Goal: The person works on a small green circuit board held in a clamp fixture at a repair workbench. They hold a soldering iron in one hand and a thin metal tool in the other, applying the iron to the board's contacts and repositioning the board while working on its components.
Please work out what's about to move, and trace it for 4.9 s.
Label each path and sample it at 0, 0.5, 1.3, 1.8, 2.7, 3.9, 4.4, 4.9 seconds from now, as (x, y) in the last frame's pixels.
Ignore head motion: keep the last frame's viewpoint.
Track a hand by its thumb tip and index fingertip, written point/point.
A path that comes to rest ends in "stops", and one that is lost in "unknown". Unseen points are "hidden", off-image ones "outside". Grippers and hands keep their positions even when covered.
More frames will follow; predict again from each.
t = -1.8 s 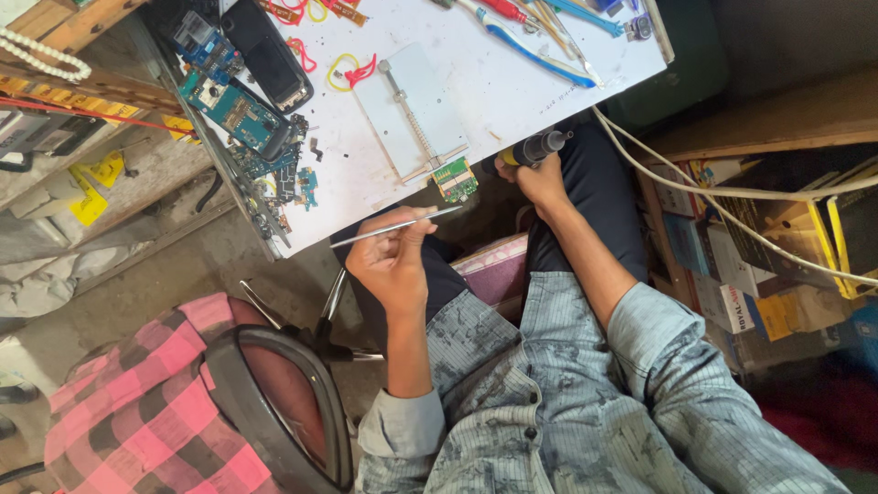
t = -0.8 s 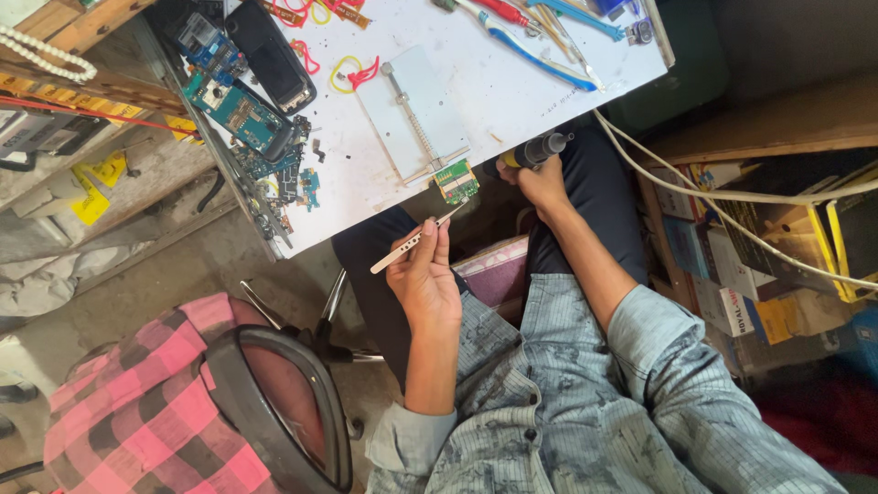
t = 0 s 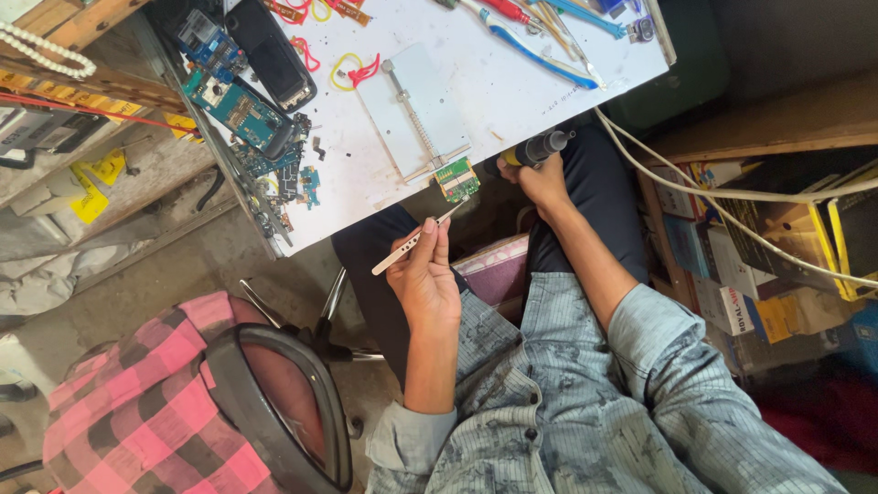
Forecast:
metal tweezers: (416, 239) (415, 239) (411, 235) (407, 227) (404, 223) (407, 225) (410, 231) (416, 243)
left hand: (428, 229)/(421, 233) (427, 227)/(420, 235) (424, 223)/(415, 229) (423, 217)/(412, 218) (420, 214)/(410, 215) (421, 215)/(410, 220) (421, 220)/(411, 227) (429, 228)/(420, 242)

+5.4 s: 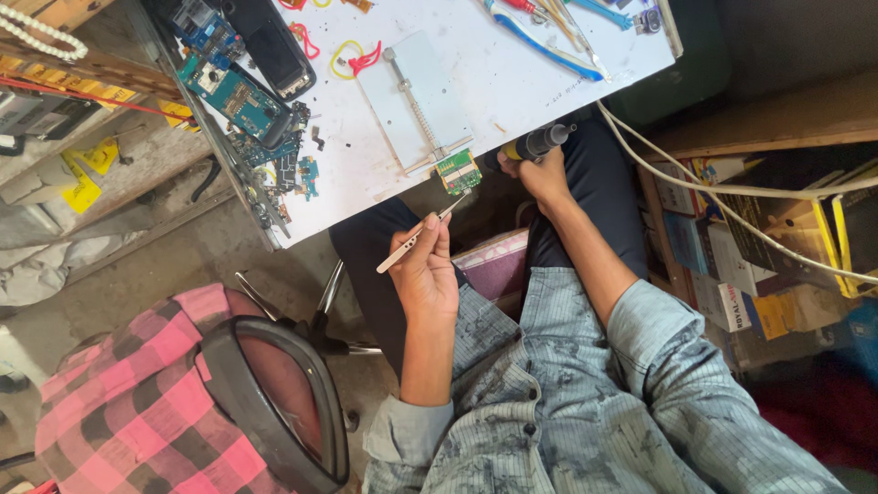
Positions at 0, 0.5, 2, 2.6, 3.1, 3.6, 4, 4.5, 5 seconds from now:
metal tweezers: (418, 235) (417, 234) (404, 220) stops
left hand: (429, 223)/(421, 239) (430, 222)/(420, 236) (422, 209)/(406, 209) (432, 205)/(417, 205) stops

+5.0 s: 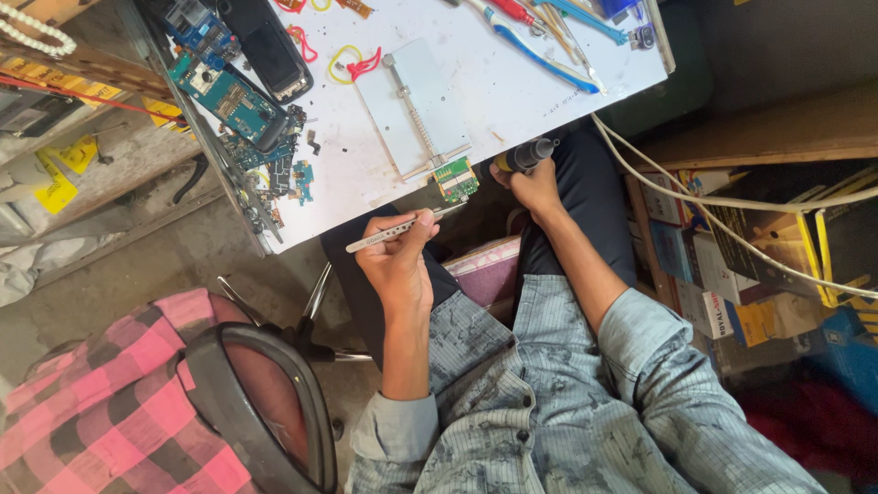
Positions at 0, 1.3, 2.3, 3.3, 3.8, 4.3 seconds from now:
black hot-air soldering handpiece: (525, 155) (509, 167) (478, 196) stops
right hand: (490, 163)/(498, 153) (484, 180)/(492, 161) (479, 202)/(467, 174) (470, 207)/(460, 173) stops

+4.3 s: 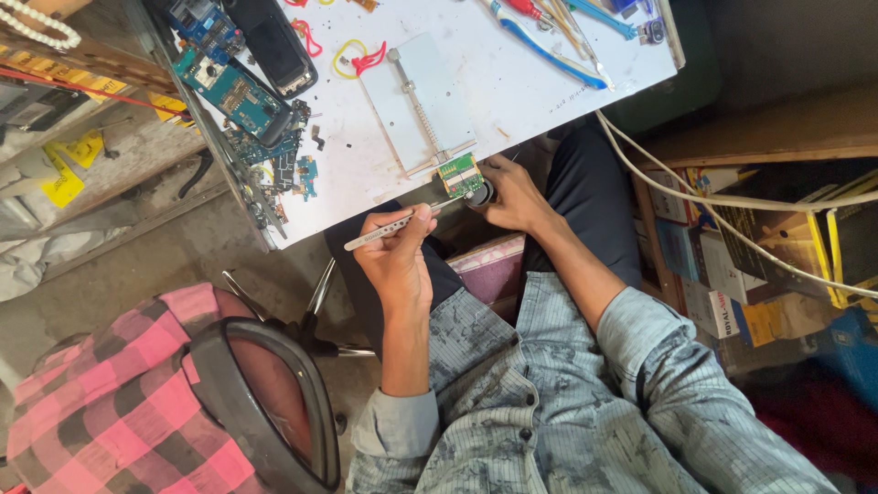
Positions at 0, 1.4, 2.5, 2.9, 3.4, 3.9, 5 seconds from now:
metal tweezers: (401, 224) (406, 228) (408, 224) (412, 226) (410, 227) (407, 227) (355, 228)
black hot-air soldering handpiece: (480, 193) (514, 158) (513, 158) (513, 157) (513, 158) (513, 158) (512, 168)
left hand: (421, 212)/(406, 214) (429, 217)/(414, 219) (439, 205)/(423, 211) (440, 207)/(426, 214) (438, 209)/(424, 214) (437, 208)/(421, 214) (373, 223)/(354, 212)
right hand: (475, 205)/(465, 170) (499, 169)/(506, 137) (498, 170)/(507, 133) (498, 170)/(507, 135) (497, 170)/(507, 135) (497, 171)/(507, 136) (497, 174)/(505, 143)

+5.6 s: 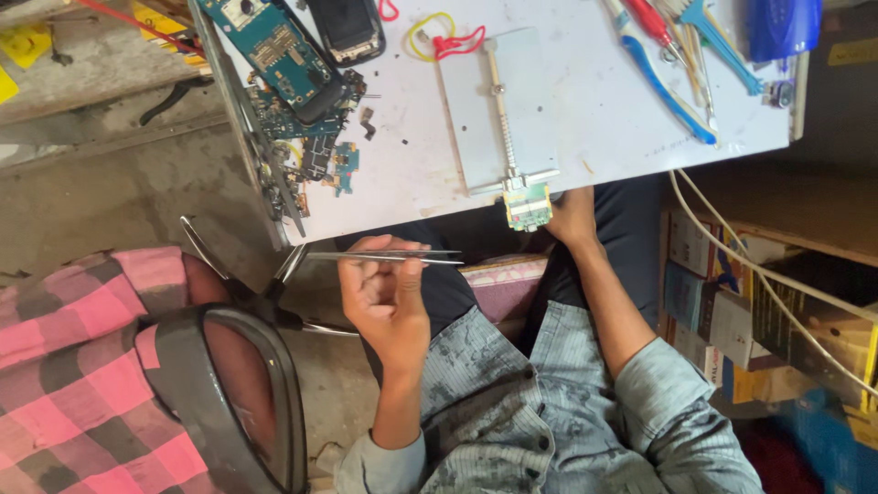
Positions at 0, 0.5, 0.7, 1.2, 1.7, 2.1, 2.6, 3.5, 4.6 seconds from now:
metal tweezers: (384, 255) (442, 229) (502, 192) (511, 169) (512, 172) (514, 173) (512, 171) (486, 199) (474, 197)
black hot-air soldering handpiece: (551, 200) (550, 192) (542, 189) (535, 186) stops
left hand: (415, 257)/(387, 242) (470, 237)/(464, 219) (526, 211)/(524, 201) (531, 195)/(527, 183) (528, 195)/(527, 185) (527, 195)/(526, 186) (525, 194)/(526, 186) (507, 211)/(500, 206) (500, 208)/(493, 200)

